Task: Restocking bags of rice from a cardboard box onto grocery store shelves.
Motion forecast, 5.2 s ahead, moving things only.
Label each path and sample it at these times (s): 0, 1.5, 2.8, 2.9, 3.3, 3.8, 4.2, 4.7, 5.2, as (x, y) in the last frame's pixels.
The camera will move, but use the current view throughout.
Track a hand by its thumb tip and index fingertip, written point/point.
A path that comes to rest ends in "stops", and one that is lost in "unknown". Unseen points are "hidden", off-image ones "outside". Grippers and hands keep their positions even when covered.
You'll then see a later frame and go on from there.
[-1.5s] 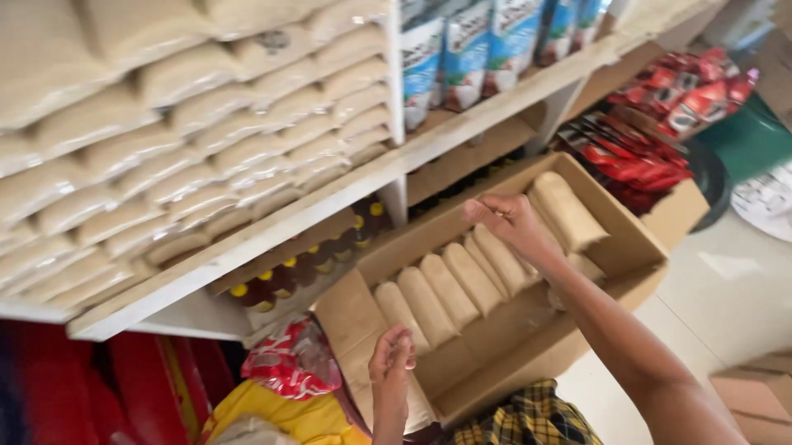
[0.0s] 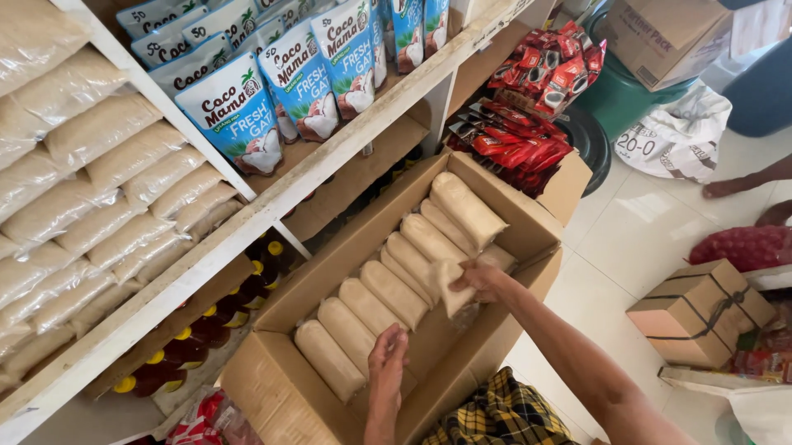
small clear bag of rice: (453, 287) (399, 353) (399, 362) (402, 366) (386, 353) (373, 347) (291, 364) outside outside
left hand: (402, 335)/(398, 325) (398, 355)/(393, 337) (387, 352)/(395, 339) (392, 357)/(399, 345) (365, 348)/(356, 327) (353, 371)/(336, 344) (266, 419)/(221, 385) outside unknown
right hand: (451, 286)/(450, 274) (386, 348)/(381, 333) (396, 342)/(383, 337) (391, 346)/(379, 343) (376, 333)/(363, 331) (357, 353)/(349, 338) (268, 383)/(251, 367) unknown

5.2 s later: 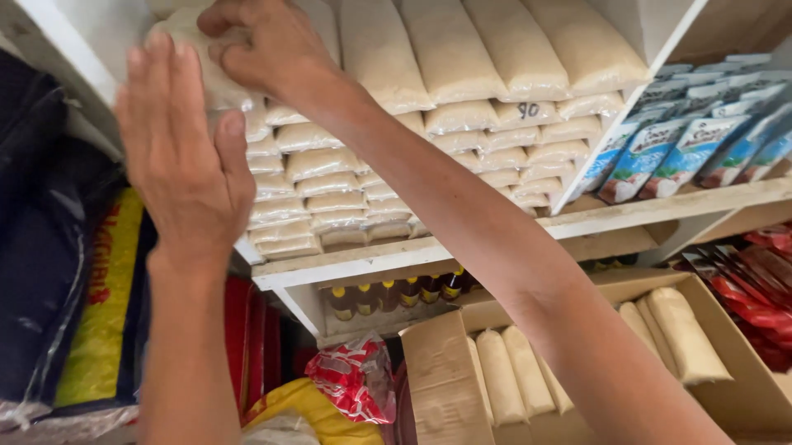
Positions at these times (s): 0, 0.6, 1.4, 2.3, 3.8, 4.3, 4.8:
small clear bag of rice: (213, 64) (200, 24) (195, 56) (212, 80) hidden hidden hidden
small clear bag of rice: (693, 412) (693, 412) (693, 412) (693, 412) (707, 411) stops
left hand: (227, 109)/(176, 51) (239, 74)/(220, 38) (244, 102)/(198, 42) (485, 399)/(494, 367) (523, 437)/(515, 410) (526, 430)/(515, 404) (524, 428)/(514, 402)
right hand: (224, 50)/(215, 23) (439, 336)/(432, 329) (495, 423)/(489, 408) outside (658, 417)/(670, 403) (645, 409)/(641, 408) (659, 418)/(657, 412)

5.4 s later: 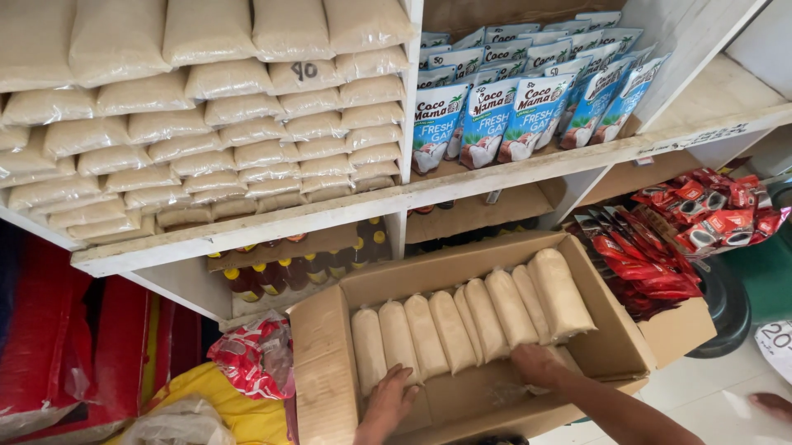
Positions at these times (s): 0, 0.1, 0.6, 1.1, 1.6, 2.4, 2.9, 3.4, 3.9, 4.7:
small clear bag of rice: (557, 361) (552, 363) (431, 335) (440, 350) (442, 361) (434, 349) (424, 357) (417, 364) (402, 358) (271, 290)
left hand: (415, 390)/(410, 369) (425, 392)/(418, 370) (449, 349)/(433, 320) (451, 354)/(428, 305) (446, 363)/(418, 303) (433, 341)/(427, 316) (411, 342)/(410, 330) (399, 338)/(409, 334) (409, 357)/(398, 337) (289, 327)/(258, 276)
right hand: (524, 372)/(520, 364) (514, 364)/(513, 364) (448, 318)/(445, 313) (444, 331)/(431, 307) (459, 294)/(442, 306) (443, 338)/(433, 318) (426, 360)/(428, 333) (427, 372)/(429, 355) (423, 357)/(419, 345) (313, 296)/(307, 260)

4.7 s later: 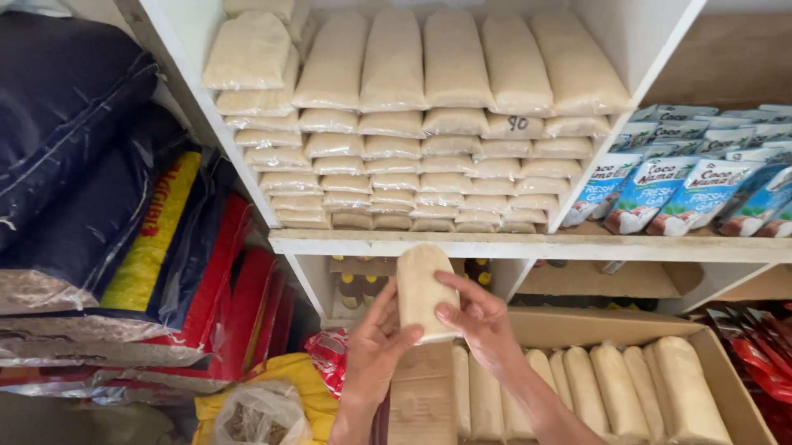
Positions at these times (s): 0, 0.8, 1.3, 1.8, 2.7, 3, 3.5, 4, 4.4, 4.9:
small clear bag of rice: (427, 294) outside outside outside outside outside outside outside hidden hidden
left hand: (418, 332)/(396, 279) (256, 196)/(235, 178) (255, 193)/(231, 175) (253, 194)/(231, 175) (248, 194)/(225, 173) (269, 209)/(219, 196) (273, 136)/(225, 93) (409, 319)/(390, 282) (442, 411)/(447, 367) (440, 408)/(450, 363)
right hand: (443, 310)/(439, 276) outside outside outside outside (295, 115)/(283, 66) (368, 242)/(357, 217) (413, 330)/(420, 325) (452, 378)/(455, 368) outside

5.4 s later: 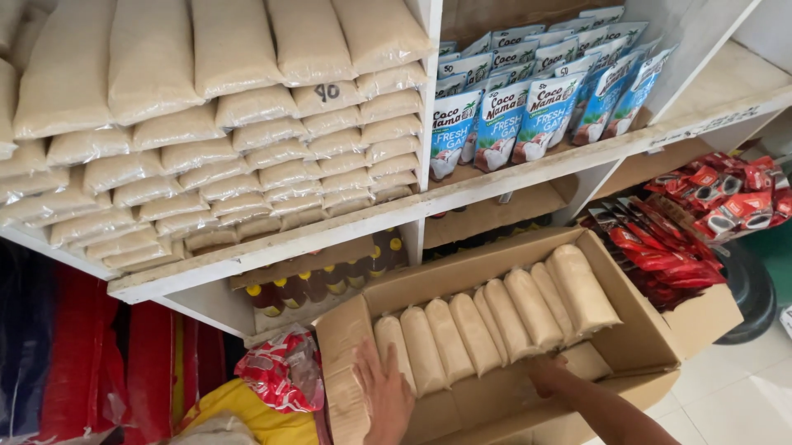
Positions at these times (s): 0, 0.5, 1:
left hand: (403, 380)/(391, 345) (459, 418)/(451, 387) (460, 418)/(454, 389)
right hand: (531, 413)/(526, 398) (560, 394)/(552, 382) (566, 390)/(553, 375)

